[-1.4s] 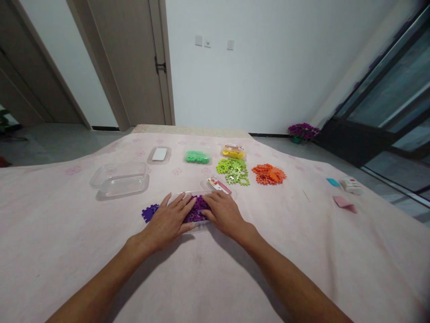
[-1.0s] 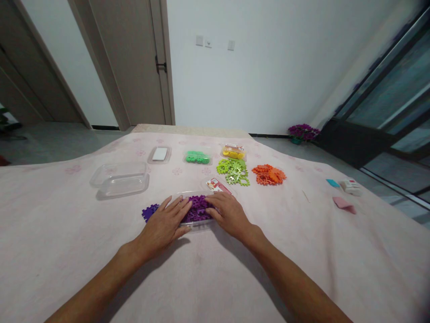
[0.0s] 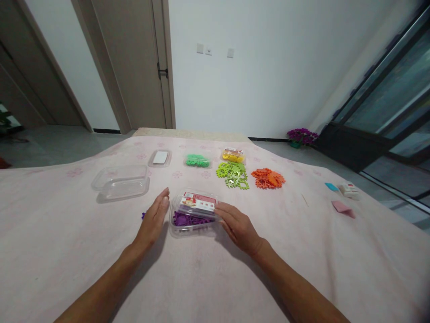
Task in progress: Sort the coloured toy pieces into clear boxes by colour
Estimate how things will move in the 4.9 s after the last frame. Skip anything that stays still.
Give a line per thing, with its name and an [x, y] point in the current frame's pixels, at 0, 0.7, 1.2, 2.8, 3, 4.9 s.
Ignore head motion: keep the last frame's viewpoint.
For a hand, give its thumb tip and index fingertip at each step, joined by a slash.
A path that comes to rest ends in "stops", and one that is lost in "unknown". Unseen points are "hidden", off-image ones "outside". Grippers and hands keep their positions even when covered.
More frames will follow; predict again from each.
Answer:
clear box of purple pieces: [193, 220] [195, 218] [196, 221] [196, 218] [195, 213] [168, 174]
clear lid with red label: [198, 203] [195, 209] [195, 210] [195, 207] [193, 204] [168, 166]
left hand: [167, 198]/[170, 189] [175, 210]/[177, 191] [176, 206]/[178, 195] [176, 201]/[174, 189] [169, 199]/[168, 186] [144, 162]/[136, 162]
right hand: [222, 220]/[214, 210] [214, 203]/[209, 191] [212, 200]/[206, 190] [212, 200]/[206, 196] [210, 200]/[205, 192] [181, 166]/[178, 170]

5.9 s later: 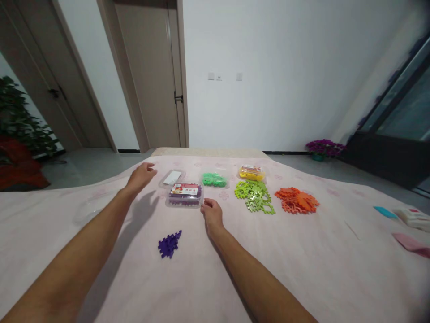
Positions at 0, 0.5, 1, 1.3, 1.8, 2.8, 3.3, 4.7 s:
bunch of dark violet pieces: [169, 244] [163, 251] [110, 308] stops
clear plastic box: [94, 212] [105, 210] [116, 223] [175, 233] [199, 236] [228, 246] stops
clear plastic box: [94, 215] [104, 213] [116, 228] [175, 238] [195, 240] [160, 229] [144, 224] [144, 224]
bunch of lime green pieces: [258, 203] [258, 203] [258, 203] [258, 203] [258, 203] [258, 203] hidden [255, 194]
left hand: [152, 171]/[151, 166] [111, 224]/[113, 213] [124, 222]/[127, 223] [175, 240]/[176, 238] [189, 237]/[179, 215] unknown
right hand: [202, 207]/[203, 201] [157, 265]/[158, 252] [141, 254]/[137, 239] [186, 243]/[186, 242] [202, 246]/[211, 246] [238, 268]/[235, 245] unknown

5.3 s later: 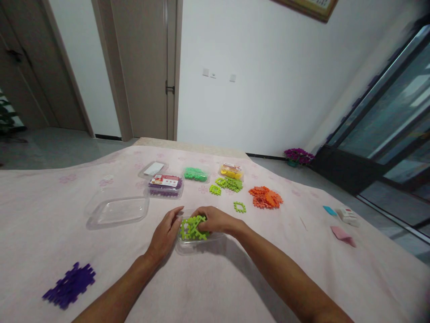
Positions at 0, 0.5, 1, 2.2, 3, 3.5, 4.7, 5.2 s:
bunch of lime green pieces: [193, 228] [195, 228] [192, 248] stops
small bunch of lime green pieces: [240, 207] [240, 207] [238, 206] [217, 188] [190, 226] hidden hidden hidden
bunch of lime green pieces: [230, 184] [230, 184] [230, 184] [230, 184] [230, 184] hidden [219, 190] [223, 207]
left hand: [180, 217]/[183, 208] [181, 218]/[183, 208] [180, 220]/[185, 211] [180, 218]/[183, 211] [181, 219]/[183, 210] [181, 220]/[183, 211] [182, 220]/[184, 211] [174, 225]/[179, 211]
right hand: [202, 229]/[193, 220] [207, 231]/[201, 224] [239, 210]/[236, 201] [213, 191]/[217, 189] [193, 235]/[190, 223] unknown

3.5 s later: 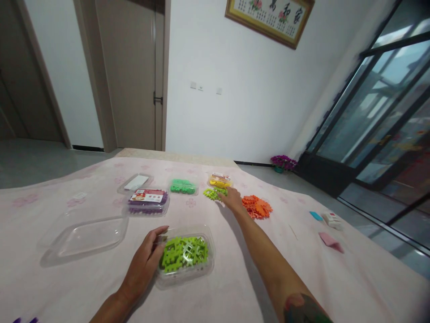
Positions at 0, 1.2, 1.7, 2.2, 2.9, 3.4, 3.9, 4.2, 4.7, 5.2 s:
clear plastic box: [185, 255] [185, 254] [180, 262] [172, 269] [171, 272] [173, 273] [180, 267] stops
bunch of lime green pieces: hidden [207, 202] [210, 222] [202, 229] [178, 248] [173, 274] [178, 270] [177, 269] [179, 274] [179, 274]
left hand: [164, 242]/[167, 230] [165, 241]/[167, 230] [154, 249]/[161, 230] [149, 250]/[155, 235] [146, 243]/[152, 230] [160, 267]/[170, 265] [166, 266]/[183, 249] [167, 255]/[177, 252] [180, 287]/[194, 252] [186, 270]/[192, 249]

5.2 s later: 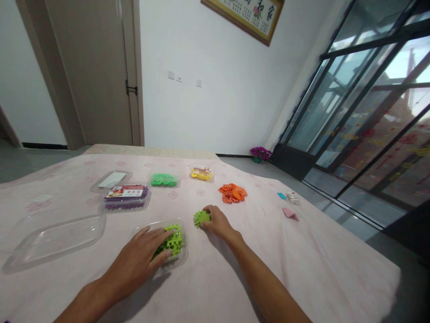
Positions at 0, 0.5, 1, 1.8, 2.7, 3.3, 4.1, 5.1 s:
clear plastic box: [163, 246] [158, 246] [160, 245] [161, 246] [160, 249] [156, 249] [153, 248] [146, 242]
few flat lime green pieces: [202, 218] [194, 213] [166, 228] [161, 236] [162, 227] [146, 244] hidden hidden
left hand: [169, 249]/[175, 233] [149, 234]/[154, 232] [150, 241]/[156, 234] [152, 240]/[159, 232] [154, 247]/[152, 242] [149, 245]/[150, 242] [143, 271]/[144, 224] [134, 254]/[141, 233]
right hand: [203, 225]/[204, 212] [197, 214]/[200, 207] [179, 218]/[179, 219] [181, 222]/[182, 224] [176, 219]/[175, 220] [167, 252]/[162, 243] [163, 247]/[159, 234] [161, 230]/[153, 229]

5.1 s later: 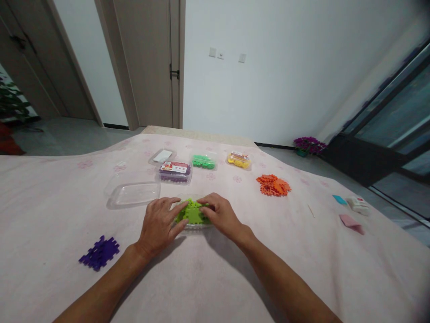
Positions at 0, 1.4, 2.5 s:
left hand: [185, 220]/[189, 205] [192, 224]/[201, 212] [191, 208]/[195, 208]
right hand: [206, 207]/[199, 204] [213, 201]/[204, 195] [213, 202]/[208, 196]

